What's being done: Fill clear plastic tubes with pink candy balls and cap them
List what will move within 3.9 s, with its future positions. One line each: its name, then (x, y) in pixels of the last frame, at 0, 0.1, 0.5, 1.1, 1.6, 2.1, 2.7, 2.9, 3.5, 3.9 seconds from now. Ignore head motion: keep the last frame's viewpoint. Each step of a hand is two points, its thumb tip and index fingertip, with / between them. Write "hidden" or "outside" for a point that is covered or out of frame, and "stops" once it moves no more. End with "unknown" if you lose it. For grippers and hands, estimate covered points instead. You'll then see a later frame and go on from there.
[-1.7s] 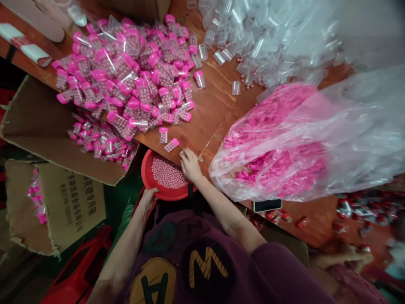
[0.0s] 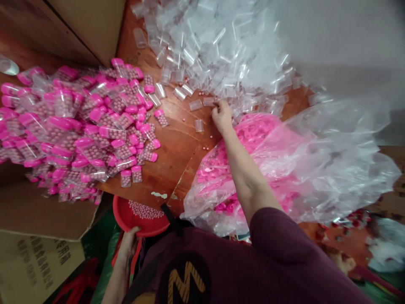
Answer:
red plastic basin of pink candy balls: hidden (142, 209) (146, 209) (147, 209) (146, 211) (145, 209) (145, 212) (145, 212) stops
right hand: (215, 108)/(211, 104) (220, 108)/(219, 101) (190, 154)/(193, 147) (197, 153)/(198, 153) (223, 137)/(223, 130) (220, 133)/(218, 136) (214, 145)/(211, 139) (211, 132)/(209, 126) (205, 116)/(200, 113) (193, 114)/(191, 112)

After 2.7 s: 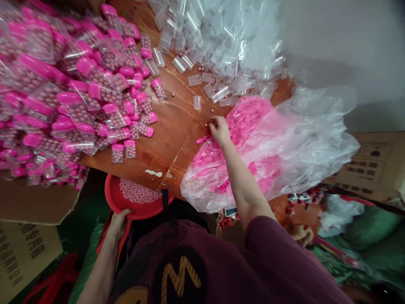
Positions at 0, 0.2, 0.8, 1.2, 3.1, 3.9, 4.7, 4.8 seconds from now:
red plastic basin of pink candy balls: (138, 193) (138, 192) (142, 195) (141, 193) (107, 211) (70, 228) (178, 150) (179, 148)
left hand: (133, 209)/(129, 201) (133, 210)/(130, 201) (135, 211)/(133, 203) (136, 209)/(133, 202) (97, 240)/(98, 231) (77, 261)/(71, 238) (139, 158)/(132, 156) (136, 138)/(126, 140)
right hand: (211, 124)/(208, 119) (209, 112)/(207, 105) (204, 93)/(199, 90) (193, 88)/(191, 87) (147, 194)/(145, 193) (147, 183)/(150, 159) (211, 156)/(211, 148) (212, 155)/(212, 147)

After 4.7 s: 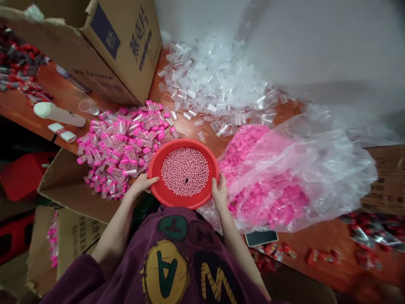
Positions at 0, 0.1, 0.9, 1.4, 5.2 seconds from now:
left hand: (160, 180)/(156, 179) (158, 167)/(153, 169) (185, 105)/(188, 107) (188, 109)/(190, 112) (200, 108)/(200, 113)
right hand: (213, 178)/(216, 172) (214, 178)/(216, 172) (197, 111)/(194, 109) (196, 107)/(195, 110) (217, 122)/(215, 123)

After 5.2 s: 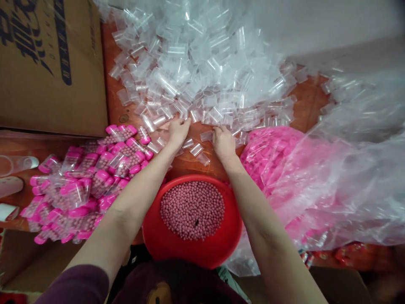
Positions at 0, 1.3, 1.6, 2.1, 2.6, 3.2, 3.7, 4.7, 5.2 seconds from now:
clear plastic tube: hidden hidden hidden hidden hidden hidden (227, 138) (235, 172) (216, 213)
left hand: (189, 118)/(190, 128) (180, 100)/(183, 104) (180, 102)/(185, 107) (195, 128)/(193, 133) (231, 203)/(226, 192) (220, 140)/(220, 141) (218, 136)/(224, 135) (230, 178)/(233, 168) (212, 178)/(215, 180)
right hand: (216, 133)/(213, 132) (197, 138)/(190, 137) (197, 140)/(191, 139) (186, 143)/(184, 141) (232, 141)/(231, 138) (233, 141)/(231, 136) (231, 142)/(230, 142) (234, 188)/(242, 169) (217, 217)/(214, 207)

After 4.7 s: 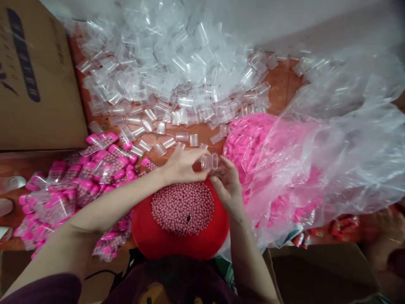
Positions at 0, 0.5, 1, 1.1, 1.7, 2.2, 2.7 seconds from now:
clear plastic tube: (209, 160) (203, 203) (196, 213) stops
clear plastic tube: hidden hidden hidden hidden hidden (209, 144) (199, 208)
left hand: (206, 167)/(209, 157) (189, 169)/(194, 171) (189, 124)/(188, 129) (189, 123)/(188, 129) (198, 123)/(196, 116) (201, 144)/(203, 148) (178, 199)/(194, 193)
right hand: (209, 175)/(215, 156) (204, 206)/(201, 198) (193, 221)/(194, 211) (192, 220)/(192, 210) (204, 166)/(199, 161) (205, 155)/(210, 141) (202, 212)/(196, 199)

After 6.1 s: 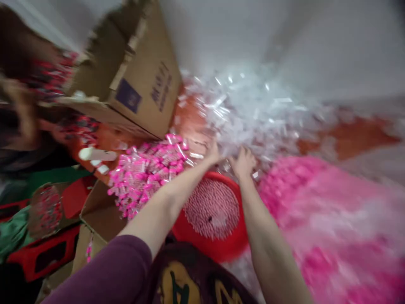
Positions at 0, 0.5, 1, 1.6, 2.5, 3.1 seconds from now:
red plastic basin of pink candy balls: (211, 216) (211, 216) (211, 216) (211, 216) (202, 222) (206, 242)
bunch of empty clear plastic tubes: (229, 145) (234, 141) (215, 186) (196, 198) (188, 211) (188, 211)
right hand: (231, 158)/(240, 148) (232, 146)/(241, 134) (215, 196)/(221, 177) (205, 219)/(203, 212) outside (267, 277)/(265, 279)

